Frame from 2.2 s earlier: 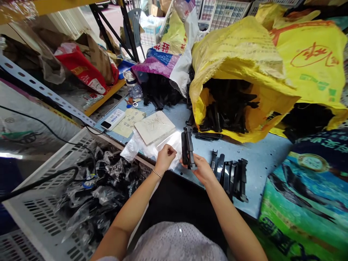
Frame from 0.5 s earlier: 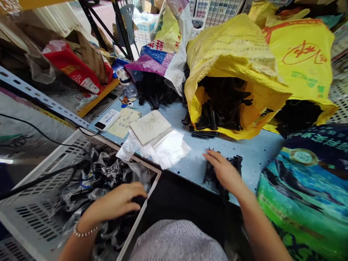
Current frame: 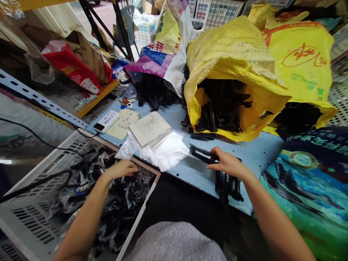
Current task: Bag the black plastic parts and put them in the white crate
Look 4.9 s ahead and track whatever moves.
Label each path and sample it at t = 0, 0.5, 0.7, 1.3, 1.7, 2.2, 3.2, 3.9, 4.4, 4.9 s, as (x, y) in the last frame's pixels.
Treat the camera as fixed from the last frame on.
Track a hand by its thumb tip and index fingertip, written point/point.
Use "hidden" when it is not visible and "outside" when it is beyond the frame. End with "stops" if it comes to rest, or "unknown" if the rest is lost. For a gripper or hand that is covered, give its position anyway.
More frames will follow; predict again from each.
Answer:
black plastic handle set: (204, 154) (195, 154) (179, 149) (175, 152) (135, 191) hidden hidden hidden hidden hidden
black plastic handle set: (222, 185) (222, 185) (222, 185) (222, 185) (222, 185) (207, 163) (184, 161) (159, 191) hidden hidden
black plastic handle set: (235, 186) (235, 186) (235, 186) (235, 186) (235, 186) (235, 186) (235, 186) (235, 186) (235, 178) (202, 155)
small clear plastic bag: hidden (174, 150) (169, 151) (174, 151) (138, 182) hidden hidden hidden hidden hidden
small clear plastic bag: hidden hidden hidden hidden hidden hidden (173, 148) (157, 183) hidden hidden
left hand: (138, 168)/(136, 169) (173, 152)/(169, 151) (169, 151)/(169, 151) (173, 178)/(186, 163) (126, 188)/(131, 184) (121, 164)/(119, 165) (164, 148)/(173, 138) (151, 208)/(162, 206) (113, 166)/(110, 168) (178, 153)/(177, 156)
right hand: (208, 163)/(207, 153) (199, 162)/(191, 157) (183, 157)/(179, 155) (179, 161)/(178, 155) (215, 179)/(204, 168) (213, 166)/(208, 160) (186, 168)/(182, 175) (201, 181)/(193, 175) (235, 181)/(241, 187) (202, 160)/(198, 160)

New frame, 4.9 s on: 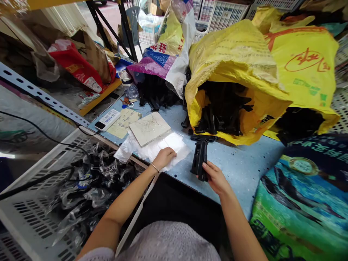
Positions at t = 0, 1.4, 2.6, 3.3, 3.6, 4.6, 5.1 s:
black plastic handle set: (200, 158) (178, 163) hidden hidden hidden hidden hidden
black plastic handle set: hidden hidden hidden hidden (213, 140) (226, 162) (232, 170)
black plastic handle set: hidden hidden hidden hidden (222, 133) (252, 156) (252, 156)
small clear plastic bag: (176, 149) (179, 156) hidden hidden hidden hidden hidden
left hand: (177, 155)/(176, 158) (175, 189)/(180, 172) unknown
right hand: (201, 163)/(197, 163) (181, 167)/(182, 163) (178, 181)/(176, 187) (203, 174)/(198, 179) (222, 161)/(216, 159) (220, 154)/(216, 161) (213, 180)/(210, 189)

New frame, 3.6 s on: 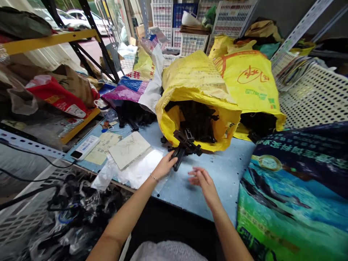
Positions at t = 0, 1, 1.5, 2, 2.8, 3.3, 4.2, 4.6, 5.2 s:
black plastic handle set: (179, 154) (182, 178) (176, 188) (182, 203) (191, 202) (194, 203) stops
black plastic handle set: (190, 145) (209, 166) (209, 166) (209, 166) (204, 162) (183, 177) (181, 195) stops
black plastic handle set: (180, 151) (180, 151) (180, 151) (180, 151) (180, 151) (180, 151) (175, 155) (174, 171) (199, 220)
left hand: (177, 157)/(177, 150) (185, 186)/(180, 163) (181, 166)/(191, 172) unknown
right hand: (196, 172)/(192, 170) (191, 166)/(191, 173) (182, 195)/(182, 206) (196, 177)/(193, 186) (204, 161)/(203, 158) (195, 163)/(193, 175) (178, 157)/(177, 153) (183, 154)/(185, 164) unknown

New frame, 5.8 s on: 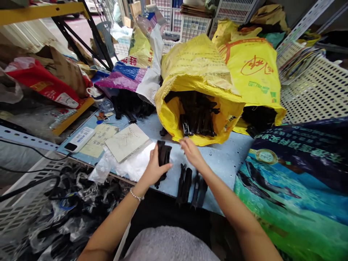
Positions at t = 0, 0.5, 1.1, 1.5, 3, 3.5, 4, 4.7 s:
black plastic handle set: (163, 159) (186, 184) stops
black plastic handle set: hidden (173, 153) (169, 165) (175, 175) (173, 183) stops
black plastic handle set: hidden hidden hidden hidden (165, 176) (185, 173) (166, 171) (156, 184)
small clear plastic bag: hidden hidden hidden hidden hidden (155, 163) (152, 162) (147, 167)
left hand: (175, 166)/(163, 144) (173, 145)/(176, 144) (168, 153)/(173, 156) (174, 164)/(173, 156) (169, 175)/(170, 173) (162, 173)/(162, 172) (154, 168)/(153, 170) (137, 180)/(144, 170)
right hand: (180, 143)/(178, 145) (183, 157)/(181, 154) (172, 183)/(174, 190) (196, 133)/(197, 136) (176, 190)/(174, 195) (193, 187)/(191, 179) (168, 181)/(166, 177) (162, 194)/(157, 196)

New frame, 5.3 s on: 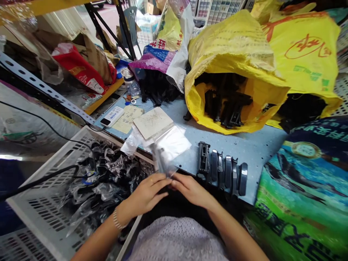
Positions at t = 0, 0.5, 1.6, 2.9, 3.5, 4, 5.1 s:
black plastic handle set: (215, 167) (215, 167) (215, 167) (201, 156) (189, 139) (178, 148) (170, 152)
black plastic handle set: (203, 159) (191, 149) (179, 156) hidden hidden hidden hidden
small clear plastic bag: hidden hidden hidden hidden (175, 141) (175, 142) (168, 146)
left hand: (161, 194)/(171, 181) (116, 163)/(115, 165) (167, 152)/(178, 143) unknown
right hand: (180, 178)/(172, 173) (206, 149)/(200, 141) (183, 164)/(181, 157) (211, 161)/(206, 151) (194, 146)/(186, 145) (184, 161)/(184, 150) (176, 166)/(175, 154)

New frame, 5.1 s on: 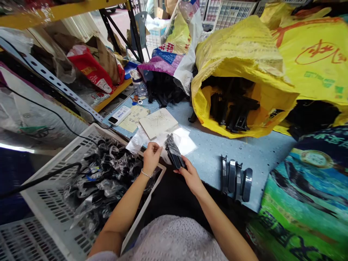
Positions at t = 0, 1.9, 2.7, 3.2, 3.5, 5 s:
black plastic handle set: (244, 183) (244, 183) (244, 183) (244, 183) (244, 183) (227, 161)
black plastic handle set: (229, 176) (215, 169) (192, 139) (189, 141) (188, 150) hidden
left hand: (161, 148)/(159, 146) (108, 160)/(105, 164) (177, 147)/(177, 147) (174, 145)/(173, 145) (172, 145)/(179, 138) (138, 162)/(132, 167)
right hand: (179, 166)/(178, 155) (226, 166)/(217, 160) (195, 148)/(187, 149) (189, 149)/(186, 149) (190, 162)/(190, 153) (226, 174)/(228, 172)

